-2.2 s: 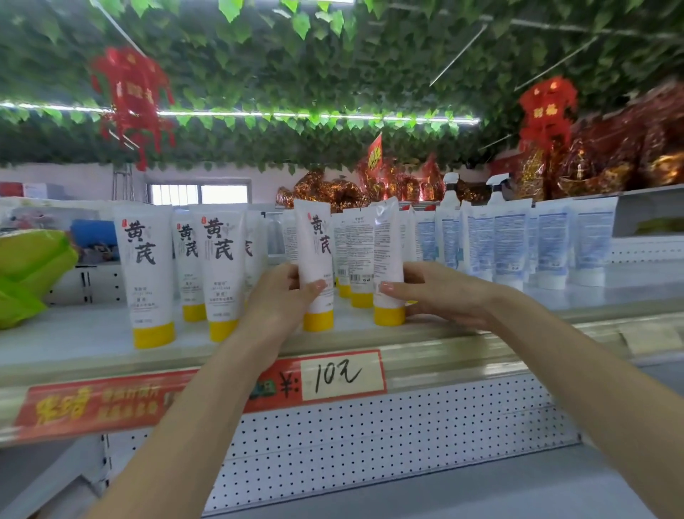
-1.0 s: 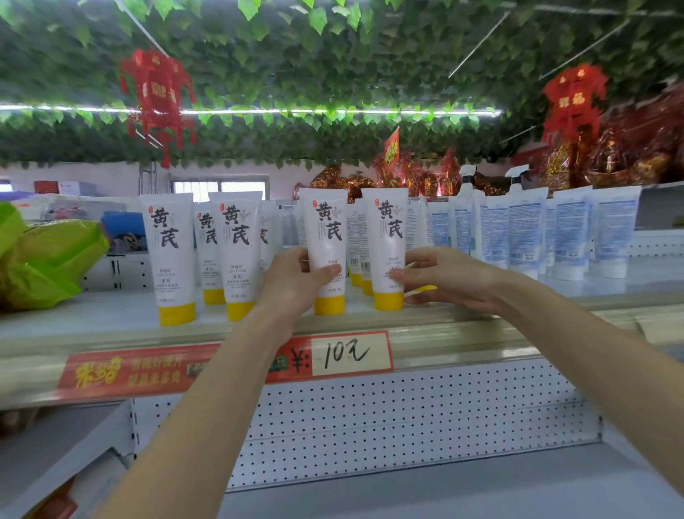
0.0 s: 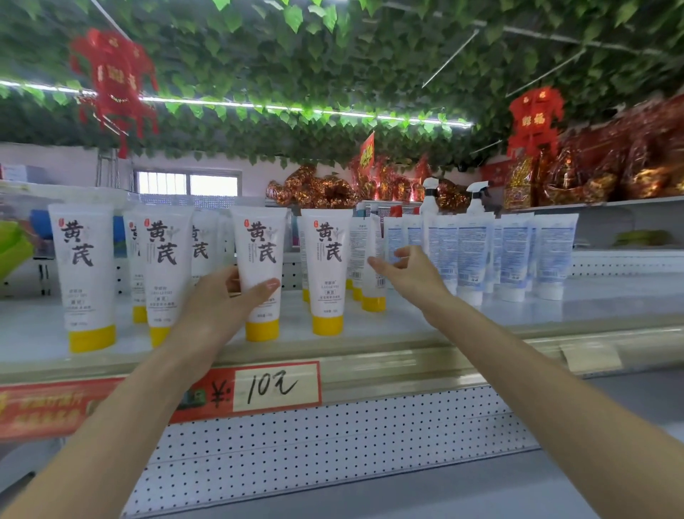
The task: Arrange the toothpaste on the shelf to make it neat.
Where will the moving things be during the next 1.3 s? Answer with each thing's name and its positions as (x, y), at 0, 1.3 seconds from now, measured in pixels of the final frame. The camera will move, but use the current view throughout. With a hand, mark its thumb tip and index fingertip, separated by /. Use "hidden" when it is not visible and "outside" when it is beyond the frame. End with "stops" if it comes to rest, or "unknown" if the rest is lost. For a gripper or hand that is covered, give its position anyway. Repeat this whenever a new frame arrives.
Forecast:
right hand: (369, 252)/(394, 249) (369, 263)/(375, 257)

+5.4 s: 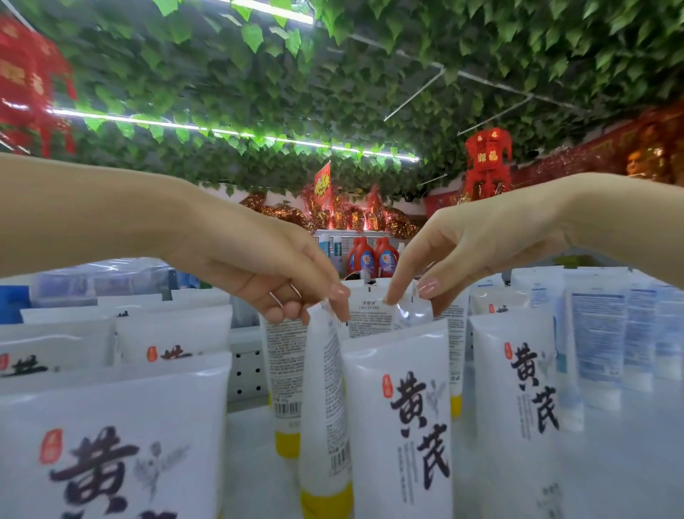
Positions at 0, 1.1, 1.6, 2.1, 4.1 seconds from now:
white tube with yellow cap: (324, 412) (318, 407) (324, 410) (321, 387) (321, 387)
white tube with yellow cap: hidden hidden (413, 309) (420, 326) (420, 326)
white tube with yellow cap: (370, 310) (370, 310) (370, 310) (370, 310) (373, 343)
left hand: (337, 306)/(341, 315) (344, 321)/(304, 318) (352, 300)/(318, 333) (309, 260)/(289, 278) (302, 297)/(298, 309)

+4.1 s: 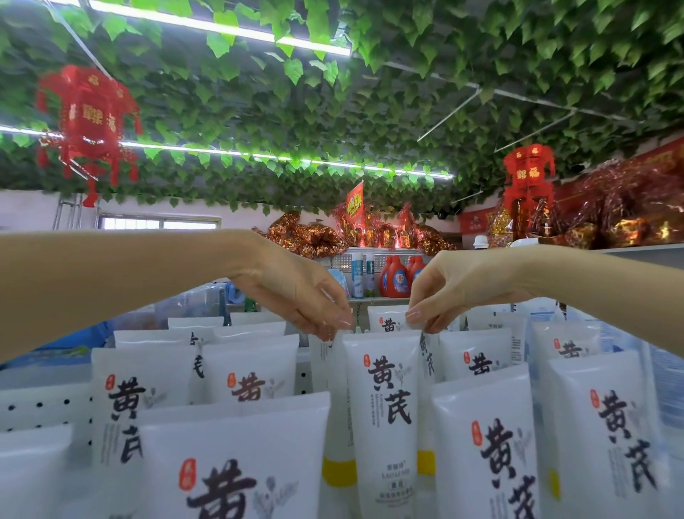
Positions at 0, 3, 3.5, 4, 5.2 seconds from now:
white tube with yellow cap: (335, 401) (396, 340) (396, 340) hidden hidden

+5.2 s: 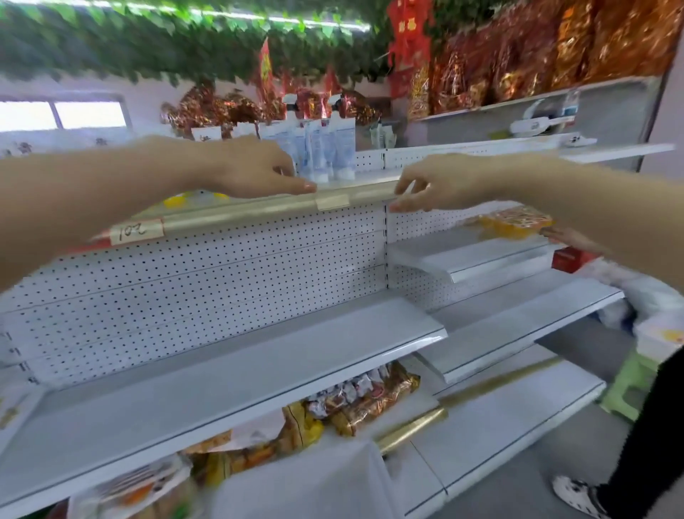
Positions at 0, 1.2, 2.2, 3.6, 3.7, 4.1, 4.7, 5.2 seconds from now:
blue and white tube: hidden (265, 150) (265, 150) (265, 150) (265, 150) (265, 150) (250, 159) (251, 159)
blue and white tube: hidden hidden (313, 143) (313, 143) (313, 143) (313, 143) (288, 152) (283, 155)
left hand: (320, 183)/(295, 187) (334, 151)/(324, 156) (324, 167)/(324, 165) (327, 167)/(329, 164) (327, 165)/(329, 166) (277, 147)/(283, 153) (262, 168)/(254, 173) (264, 172)/(259, 174)
right hand: (385, 206)/(394, 196) (357, 163)/(356, 156) (340, 168)/(335, 166) (347, 167)/(345, 170) (350, 162)/(355, 170) (326, 157)/(324, 156) (278, 170)/(283, 161) (280, 174)/(278, 173)

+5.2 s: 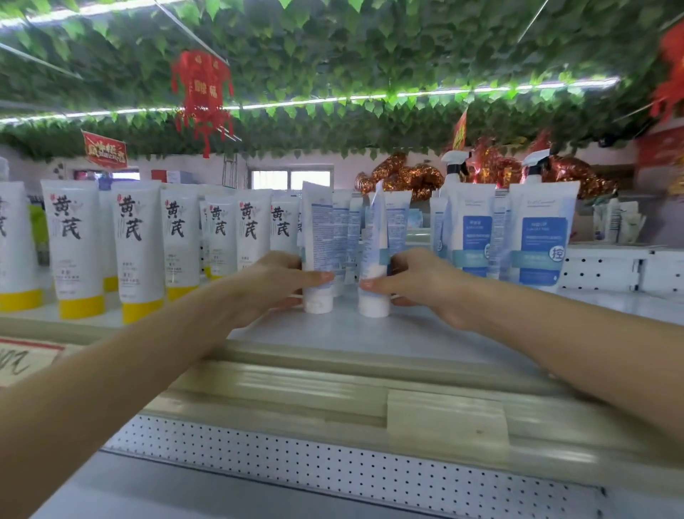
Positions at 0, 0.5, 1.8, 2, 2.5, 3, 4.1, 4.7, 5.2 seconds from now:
blue and white tube: (471, 235) (471, 235) (471, 235) (471, 235) (471, 235) (471, 235) (469, 253) (468, 253) (477, 252)
blue and white tube: (317, 247) (319, 245) (319, 247) (319, 247) (298, 260) stops
blue and white tube: (374, 248) (381, 247) (389, 248) stops
blue and white tube: hidden hidden hidden hidden hidden hidden (494, 231) (474, 228) (473, 239)
left hand: (332, 275)/(331, 274) (328, 288)/(329, 275) (324, 286)/(321, 265) (326, 285)/(322, 266) (325, 204)/(289, 176) (398, 132)/(379, 132) (471, 276)/(468, 261) (472, 281)/(465, 250) (470, 262)/(469, 248)
right hand: (360, 284)/(364, 280) (364, 292)/(363, 279) (368, 284)/(379, 265) (367, 284)/(379, 267) (371, 247)/(383, 244) (483, 120)/(489, 122) (456, 179)/(452, 184) (441, 178)/(441, 190) (432, 184)/(440, 193)

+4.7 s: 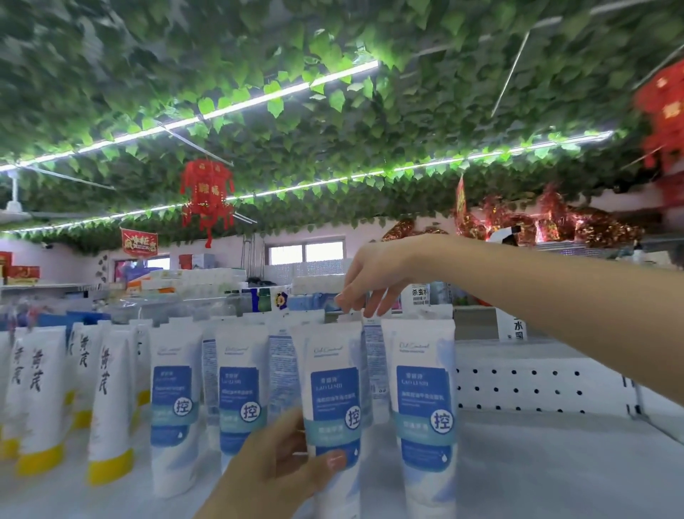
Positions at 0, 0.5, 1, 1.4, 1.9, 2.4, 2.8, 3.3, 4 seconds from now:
blue and white tube: (361, 369) (361, 384) (363, 384) (361, 370) (363, 363) stops
blue and white tube: (377, 364) (377, 364) (377, 364) (377, 364) (377, 364) (377, 364) (377, 364) (380, 346) (381, 348)
left hand: (348, 455)/(345, 403) (340, 428)/(343, 405) (302, 325)/(309, 286) (339, 338)/(344, 336) (339, 360)/(349, 360) (337, 310)/(338, 322) (349, 286)/(342, 300) (382, 299)/(365, 309) (387, 306)/(388, 316)
right hand: (336, 299)/(345, 309) (326, 307)/(344, 313) (344, 315)/(336, 312) (345, 320)/(324, 309) (373, 284)/(371, 289) (416, 314)/(427, 322) (402, 310)/(410, 320) (412, 303)/(426, 306) (413, 307)/(417, 306)

